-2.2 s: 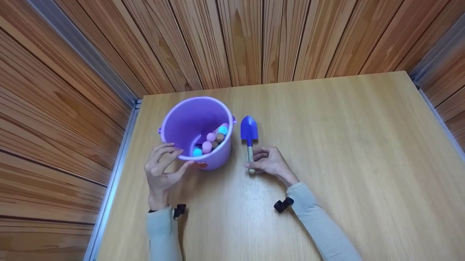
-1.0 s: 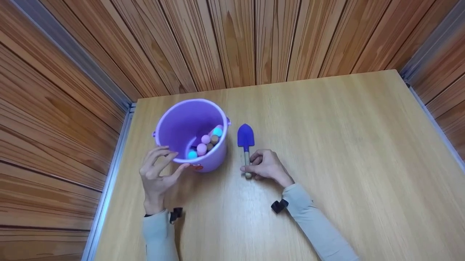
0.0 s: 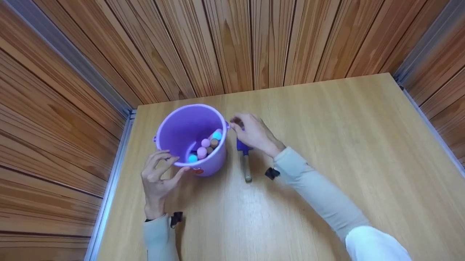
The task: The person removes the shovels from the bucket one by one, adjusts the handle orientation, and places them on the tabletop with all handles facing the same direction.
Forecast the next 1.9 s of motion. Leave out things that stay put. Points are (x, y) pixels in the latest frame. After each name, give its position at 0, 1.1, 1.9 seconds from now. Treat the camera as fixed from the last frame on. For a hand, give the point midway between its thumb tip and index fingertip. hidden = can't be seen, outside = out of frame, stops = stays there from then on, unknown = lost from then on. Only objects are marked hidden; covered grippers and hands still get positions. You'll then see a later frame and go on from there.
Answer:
purple shovel with pink handle: (217, 131) hidden (194, 138)
right hand: (233, 124) (214, 140) (210, 130)

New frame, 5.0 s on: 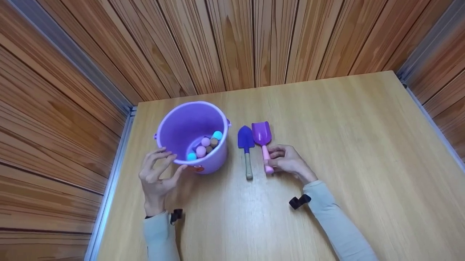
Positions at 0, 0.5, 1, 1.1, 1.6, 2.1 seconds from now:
right hand: (270, 158) (272, 158) (273, 162) (273, 162) (278, 157) (260, 119)

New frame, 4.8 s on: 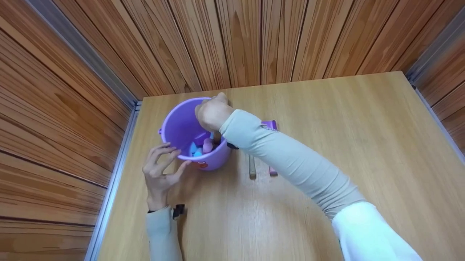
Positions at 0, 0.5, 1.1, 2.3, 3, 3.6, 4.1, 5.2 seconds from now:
light blue shovel: (212, 135) (212, 120) (244, 105) (287, 125) (292, 136) (293, 142) (294, 142) (291, 134)
right hand: (215, 124) (224, 119) (253, 119) (288, 136) (294, 144) (295, 148) (297, 149) (276, 117)

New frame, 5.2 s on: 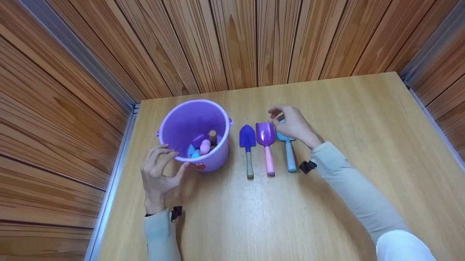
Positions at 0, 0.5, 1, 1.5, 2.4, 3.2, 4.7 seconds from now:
yellow shovel with wooden handle: (213, 137) (213, 137) (213, 137) hidden hidden (209, 125) (276, 112)
right hand: (272, 118) (228, 109) (205, 134) (213, 137) (216, 133) (229, 118) (289, 123)

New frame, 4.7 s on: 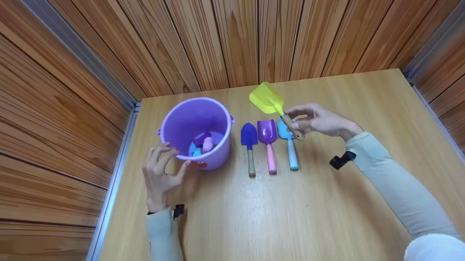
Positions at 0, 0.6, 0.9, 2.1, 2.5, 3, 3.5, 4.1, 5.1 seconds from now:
yellow shovel with wooden handle: (279, 110) (300, 120) (310, 127) (314, 137) (314, 138) (317, 146) stops
right hand: (291, 121) (308, 132) (315, 137) (320, 144) (321, 148) (322, 146) (290, 120) (240, 110) (202, 141)

